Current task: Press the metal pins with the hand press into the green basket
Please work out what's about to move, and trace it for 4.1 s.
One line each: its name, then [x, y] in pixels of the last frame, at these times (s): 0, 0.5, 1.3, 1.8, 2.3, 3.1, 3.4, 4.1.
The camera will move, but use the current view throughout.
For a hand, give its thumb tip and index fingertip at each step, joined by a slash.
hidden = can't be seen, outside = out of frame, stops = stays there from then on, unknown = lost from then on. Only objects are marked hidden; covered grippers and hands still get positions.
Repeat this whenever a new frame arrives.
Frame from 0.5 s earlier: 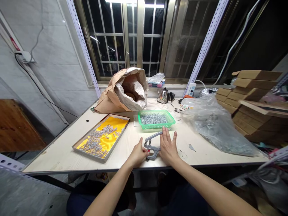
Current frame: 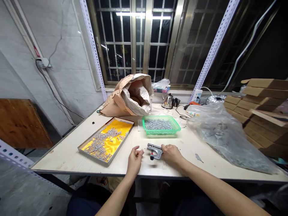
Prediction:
grey metal hand press: [156, 151] [150, 153] [160, 152] [157, 154] [157, 156] [155, 155] [154, 154] [155, 156]
small metal pin: [152, 155] [144, 158] hidden hidden hidden hidden hidden hidden
left hand: [143, 150]/[140, 146] [146, 157]/[147, 160] [151, 124]/[148, 121] [102, 150]/[105, 149] unknown
right hand: [164, 152]/[164, 151] [155, 147]/[156, 140] [163, 154]/[167, 146] [161, 156]/[164, 147] [161, 156]/[164, 147] [161, 153]/[163, 142] [161, 152]/[162, 140] [162, 156]/[164, 142]

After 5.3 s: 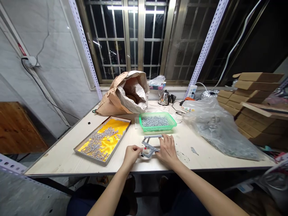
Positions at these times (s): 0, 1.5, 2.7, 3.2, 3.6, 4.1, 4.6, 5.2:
grey metal hand press: [151, 148] [154, 150] [155, 152] [154, 152] [150, 148] [151, 151] [155, 150] [155, 150]
small metal pin: [142, 152] [147, 155] [148, 158] [147, 159] [146, 151] [145, 158] [145, 120] hidden
left hand: [142, 147]/[142, 150] [149, 153]/[147, 154] [150, 159]/[148, 160] [150, 158]/[148, 159] [140, 147]/[141, 151] [145, 156]/[145, 159] [145, 123]/[144, 124] [103, 144]/[103, 144]
right hand: [157, 148]/[159, 138] [159, 151]/[161, 137] [160, 152]/[162, 138] [160, 150]/[160, 142] [156, 148]/[159, 147] [155, 148]/[157, 140] [161, 149]/[164, 141] [158, 150]/[162, 142]

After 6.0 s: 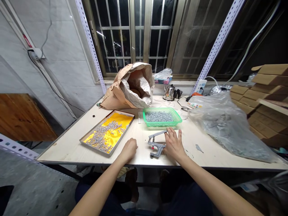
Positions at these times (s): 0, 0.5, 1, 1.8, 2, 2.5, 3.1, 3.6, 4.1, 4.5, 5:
small metal pin: hidden [150, 148] [151, 148] [151, 151] [151, 152] [151, 154] [149, 145] [146, 143] hidden hidden hidden
left hand: [136, 146]/[136, 147] [152, 147]/[148, 146] [154, 145]/[146, 142] [152, 151]/[149, 143] [153, 152]/[149, 144] [154, 153]/[148, 144] [145, 143]/[146, 145] [146, 141]/[146, 144] [128, 124]/[128, 123] [105, 138]/[105, 138] [145, 142]/[142, 143]
right hand: [164, 143]/[164, 135] [165, 144]/[164, 132] [165, 145]/[167, 132] [166, 145]/[167, 134] [166, 145]/[167, 135] [165, 145]/[166, 136] [159, 144]/[162, 143] [161, 143]/[165, 134] [162, 146]/[167, 137] [161, 146]/[165, 137] [164, 142]/[164, 133]

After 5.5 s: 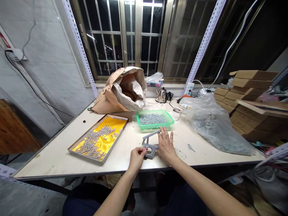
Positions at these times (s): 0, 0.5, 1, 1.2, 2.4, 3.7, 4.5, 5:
grey metal hand press: [152, 146] [152, 147] [152, 148] [152, 148] [154, 149] [153, 151] stops
small metal pin: [146, 152] [146, 152] [146, 153] [145, 154] [142, 120] hidden hidden hidden
small metal pin: hidden hidden hidden hidden hidden [140, 149] [146, 157] [147, 161]
left hand: [148, 150]/[146, 151] [147, 151]/[146, 152] [148, 153]/[147, 154] [146, 150]/[144, 149] [145, 122]/[144, 123] [140, 148]/[137, 141] [148, 158]/[142, 138] [149, 163]/[144, 141]
right hand: [159, 147]/[158, 133] [159, 147]/[159, 134] [160, 146]/[158, 136] [159, 144]/[159, 138] [160, 150]/[163, 141] [160, 149]/[161, 140] [159, 150]/[160, 138] [162, 153]/[159, 140]

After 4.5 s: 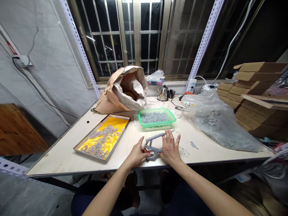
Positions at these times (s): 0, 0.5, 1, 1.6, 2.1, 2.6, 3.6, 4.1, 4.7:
grey metal hand press: [154, 149] [155, 151] [155, 151] [152, 147] [148, 146] [156, 148] [153, 147] [154, 149] [153, 150]
small metal pin: [148, 155] [149, 158] [150, 159] [147, 153] [142, 154] hidden hidden hidden hidden
left hand: [151, 156]/[144, 137] [152, 160]/[146, 139] [154, 162]/[147, 141] [141, 147]/[135, 140] [145, 151]/[143, 155] [142, 118]/[140, 116] [147, 150]/[138, 138] [149, 156]/[142, 137] [150, 157]/[141, 139]
right hand: [161, 148]/[161, 135] [164, 151]/[161, 138] [164, 151]/[162, 137] [158, 148]/[159, 143] [152, 144]/[155, 138] [160, 149]/[164, 140] [160, 145]/[159, 135] [161, 147]/[160, 136] [159, 146]/[158, 138]

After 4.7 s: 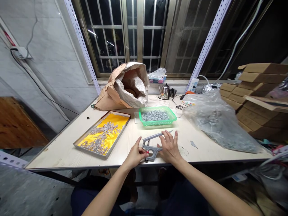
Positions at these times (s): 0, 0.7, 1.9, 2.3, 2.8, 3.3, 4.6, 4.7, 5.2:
grey metal hand press: [153, 148] [148, 144] [159, 148] [158, 146] [156, 145] [155, 145] [154, 146] [154, 143] [151, 144]
left hand: [149, 155]/[141, 137] [147, 150]/[145, 153] [120, 133]/[121, 132] [140, 150]/[144, 147] [145, 145]/[144, 146] [149, 149]/[148, 150] [149, 150]/[148, 148] [145, 145]/[146, 144] [148, 148]/[148, 151]
right hand: [159, 144]/[158, 136] [152, 140]/[155, 135] [163, 145]/[165, 136] [163, 143]/[164, 134] [163, 143]/[163, 133] [161, 142]/[161, 133] [160, 142]/[161, 135] [161, 143]/[162, 137] [155, 142]/[158, 137]

